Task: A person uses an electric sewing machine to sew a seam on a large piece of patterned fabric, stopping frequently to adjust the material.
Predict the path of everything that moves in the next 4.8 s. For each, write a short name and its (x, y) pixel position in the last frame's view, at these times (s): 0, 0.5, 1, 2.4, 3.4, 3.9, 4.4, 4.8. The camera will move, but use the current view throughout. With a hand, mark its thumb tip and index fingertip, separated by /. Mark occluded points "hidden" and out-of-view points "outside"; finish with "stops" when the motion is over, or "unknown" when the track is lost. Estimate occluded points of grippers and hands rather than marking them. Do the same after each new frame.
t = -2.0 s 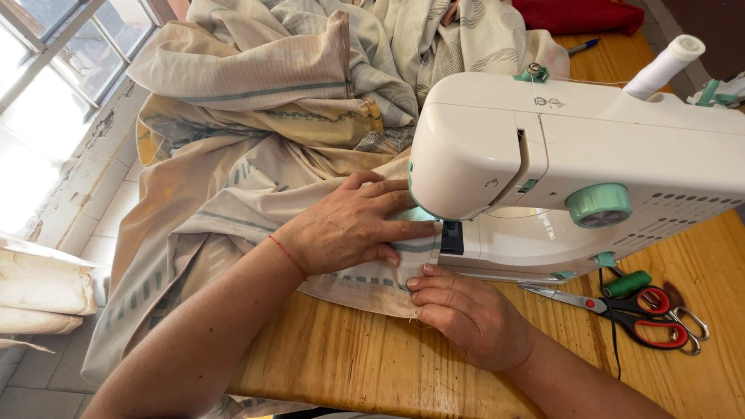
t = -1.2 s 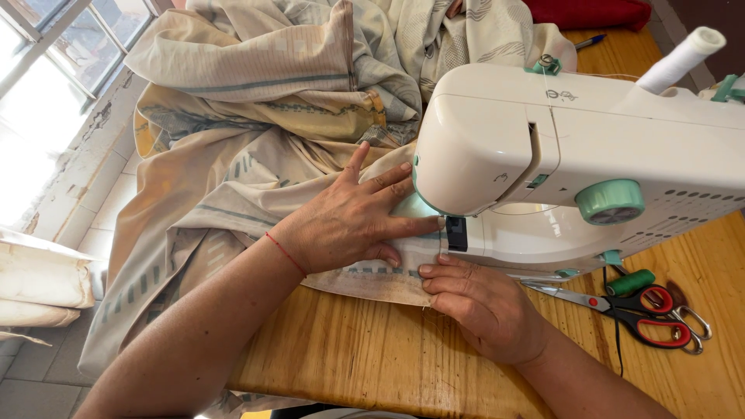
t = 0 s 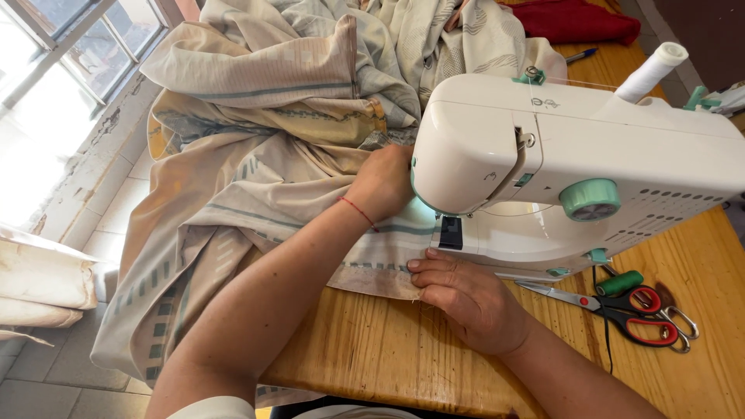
left hand: (409, 174)/(416, 181) (414, 346)/(425, 287) (424, 279)/(417, 284) (419, 272)/(418, 268) (404, 258)/(408, 267) (407, 257)/(410, 266) (409, 256)/(408, 265) (409, 255)/(412, 261)
right hand: (439, 297)/(422, 297) (434, 304)/(426, 297) (455, 272)/(449, 272) (470, 184)/(465, 201) (487, 243)/(487, 246) (650, 208)/(679, 144) (692, 192)/(723, 147) (697, 189)/(713, 135)

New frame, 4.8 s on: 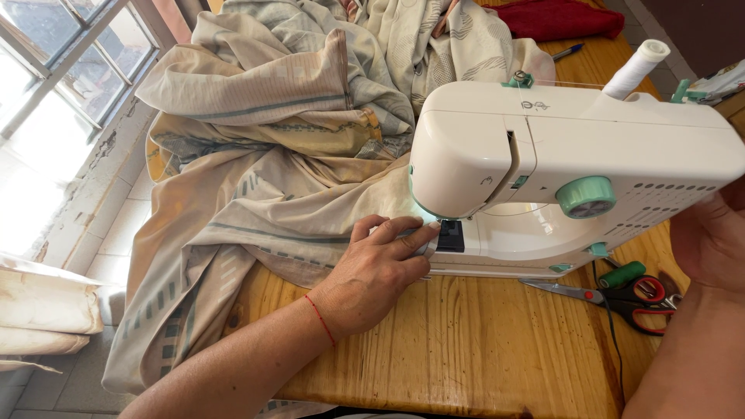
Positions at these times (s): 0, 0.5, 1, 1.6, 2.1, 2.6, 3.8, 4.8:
left hand: (416, 262)/(419, 267) (430, 270)/(424, 268) (430, 268)/(424, 266) (411, 265)/(417, 271) (412, 263)/(418, 272) (414, 263)/(418, 273) (420, 266)/(420, 274) (434, 279)/(437, 280)
right hand: (695, 178)/(707, 125) (518, 232)/(499, 226) (497, 222)/(480, 214) (493, 224)/(482, 216) (493, 235)/(485, 223) outside/(737, 162) (718, 170)/(723, 148) (528, 270)/(519, 259)

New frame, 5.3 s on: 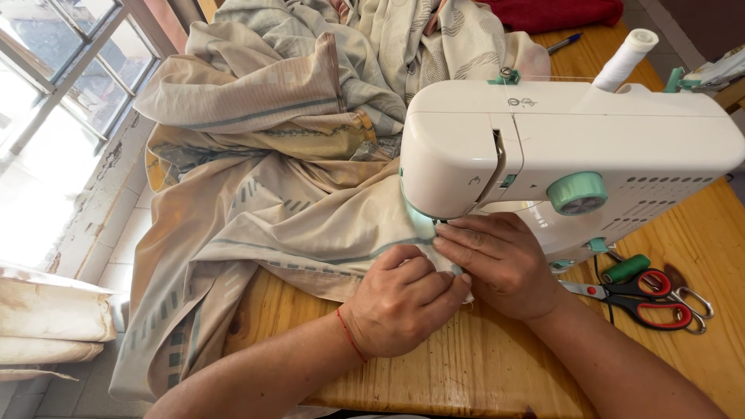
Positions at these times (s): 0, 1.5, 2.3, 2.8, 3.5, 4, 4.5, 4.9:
left hand: (458, 283)/(462, 280) (397, 177)/(397, 184) (398, 175)/(400, 178) (404, 166)/(404, 169) (429, 271)/(436, 236) (391, 182)/(411, 170) (395, 176)/(402, 184) (400, 177)/(405, 180)
right hand: (460, 258)/(439, 244) (440, 286)/(439, 288) (439, 284)/(440, 284) (441, 286)/(438, 286) (447, 287)/(442, 281) (443, 285)/(439, 280) (444, 280)/(440, 276) (445, 276)/(439, 273)

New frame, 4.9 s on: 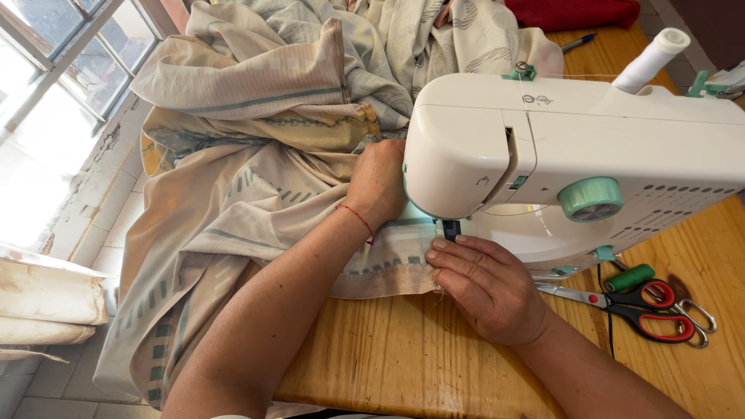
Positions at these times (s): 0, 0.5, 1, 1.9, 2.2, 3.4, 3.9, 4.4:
left hand: (400, 174)/(405, 178) (407, 158)/(413, 168) (411, 154)/(419, 165) (409, 146)/(413, 159) (409, 230)/(410, 221) (422, 278)/(417, 243) (420, 160)/(419, 163) (414, 165)/(413, 169)
right hand: (443, 280)/(437, 276) (439, 277)/(431, 267) (436, 271)/(433, 261) (436, 266)/(425, 256) (445, 264)/(436, 256) (443, 267)/(434, 261) (440, 273)/(429, 262) (442, 264)/(430, 254)

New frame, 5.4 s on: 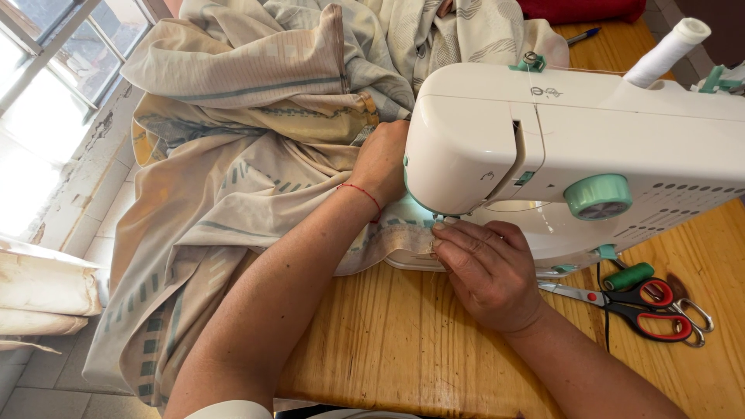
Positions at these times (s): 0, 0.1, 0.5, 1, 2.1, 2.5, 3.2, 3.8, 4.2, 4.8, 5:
left hand: (416, 148)/(418, 156) (416, 144)/(418, 154) (414, 140)/(418, 149) (416, 138)/(419, 145) (415, 130)/(418, 138) (414, 124)/(420, 135) (413, 211)/(415, 190) (415, 276)/(423, 200) (420, 279)/(423, 200) (429, 280)/(434, 178) (431, 278)/(434, 172)
right hand: (439, 249)/(431, 239) (438, 250)/(431, 238) (435, 254)/(432, 235) (436, 256)/(431, 234) (433, 265)/(429, 234) (440, 269)/(431, 235) (438, 289)/(438, 258) (559, 294)/(576, 270) (564, 294)/(595, 268) (563, 283)/(607, 248) (563, 283)/(606, 249)

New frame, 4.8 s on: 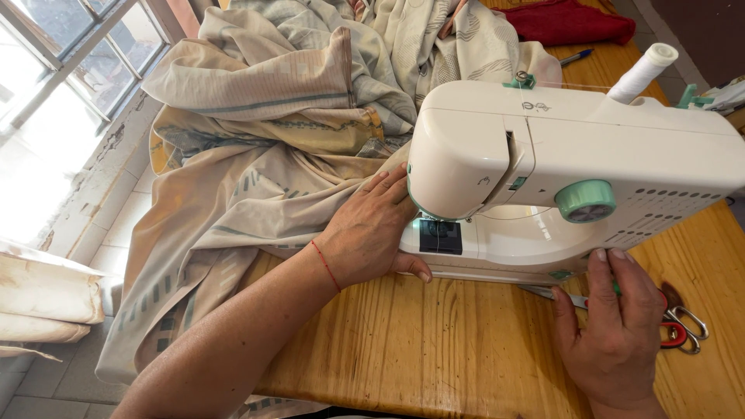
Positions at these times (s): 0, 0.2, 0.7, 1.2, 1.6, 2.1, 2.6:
left hand: (433, 284)/(437, 187) (434, 282)/(437, 181) (436, 281)/(428, 176) (438, 272)/(433, 202) (430, 272)/(435, 210) (428, 271)/(432, 213) (430, 279)/(419, 204)
right hand: (561, 287)/(600, 253) (560, 288)/(600, 254) (561, 287)/(599, 255) (554, 290)/(592, 258) (557, 289)/(591, 259) (605, 258)/(594, 258) (518, 277)/(522, 266)

